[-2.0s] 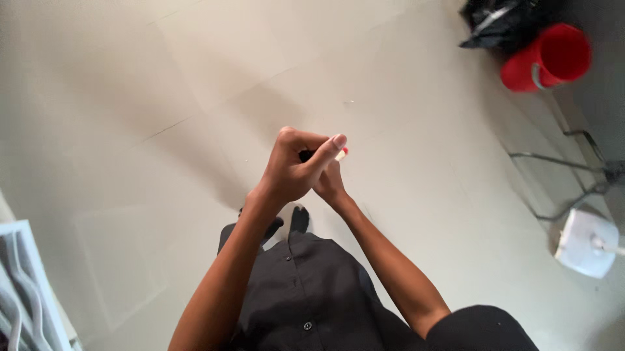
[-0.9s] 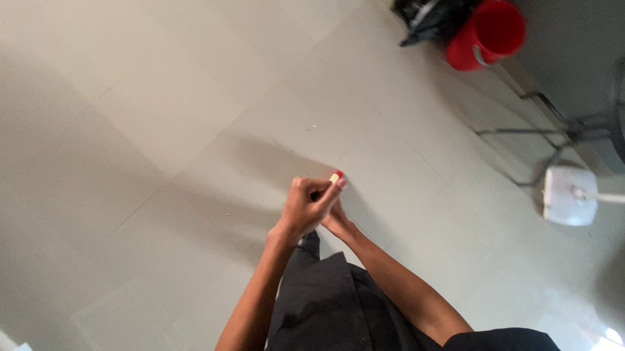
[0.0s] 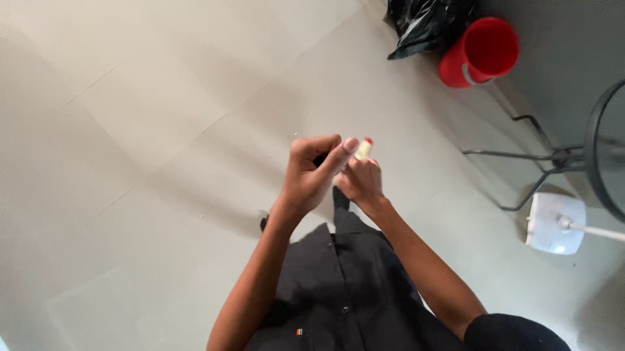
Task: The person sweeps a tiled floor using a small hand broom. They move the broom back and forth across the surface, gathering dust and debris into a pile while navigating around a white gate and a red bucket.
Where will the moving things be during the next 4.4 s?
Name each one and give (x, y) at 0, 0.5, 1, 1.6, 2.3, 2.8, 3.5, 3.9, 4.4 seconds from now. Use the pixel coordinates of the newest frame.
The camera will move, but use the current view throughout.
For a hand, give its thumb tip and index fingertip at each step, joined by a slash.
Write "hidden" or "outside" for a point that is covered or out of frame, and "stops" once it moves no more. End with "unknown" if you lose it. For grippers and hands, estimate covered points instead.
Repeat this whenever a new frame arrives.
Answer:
broom with red bristles and pale yellow head: (352, 161) (361, 158) (324, 128) (380, 138) (345, 141) (336, 118) (383, 119) (348, 110) (336, 75)
left hand: (352, 143)/(332, 175) (347, 121)/(337, 145) (343, 107)/(333, 141) (388, 104)/(376, 132) (351, 112)/(345, 137) (392, 109)/(376, 139) (396, 98)/(376, 128) (376, 93)/(359, 121) (350, 58)/(347, 89)
right hand: (338, 166)/(343, 163) (359, 168)/(357, 162) (310, 142)/(316, 141) (366, 149)/(366, 145) (324, 154)/(328, 156) (336, 138)/(334, 125) (368, 138)/(377, 145) (342, 130)/(346, 136) (326, 105)/(323, 94)

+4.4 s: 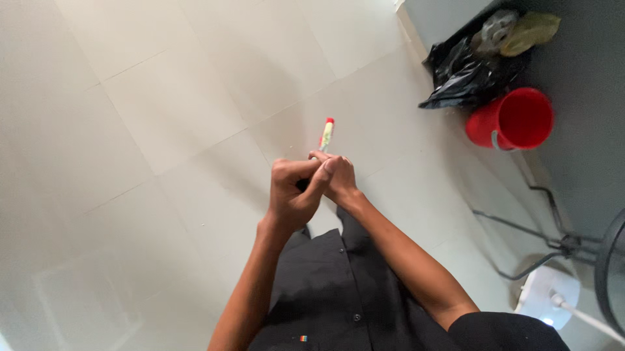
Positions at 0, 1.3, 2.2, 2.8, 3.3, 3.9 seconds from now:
broom with red bristles and pale yellow head: (321, 153) (389, 127) (412, 129) (347, 76) (287, 44) (229, 86)
left hand: (330, 162)/(322, 189) (421, 119)/(408, 143) (431, 106)/(419, 126) (364, 52)/(361, 78) outside/(298, 15) (239, 108)/(233, 95)
right hand: (311, 169)/(311, 156) (366, 147)/(371, 151) (392, 149)/(391, 146) (327, 97)/(332, 98) (282, 68)/(286, 68) (218, 76)/(218, 75)

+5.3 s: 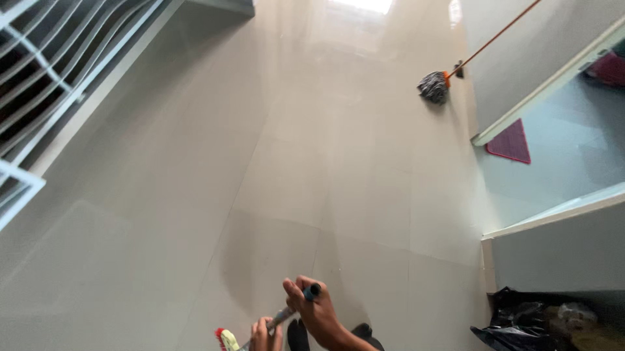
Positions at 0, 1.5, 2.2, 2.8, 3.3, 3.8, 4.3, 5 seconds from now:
broom with red bristles and pale yellow head: (273, 322) (274, 336) (290, 324) (277, 334) outside (343, 348) outside outside
left hand: (282, 319)/(271, 318) (298, 321)/(285, 320) (314, 312)/(301, 302) (303, 328)/(287, 315) outside (351, 332)/(351, 332) (359, 345)/(347, 326) outside
right hand: (288, 282)/(302, 301) (304, 313)/(311, 337) (313, 318)/(322, 345) (311, 313)/(316, 345) outside outside (386, 349)/outside (300, 344)/outside

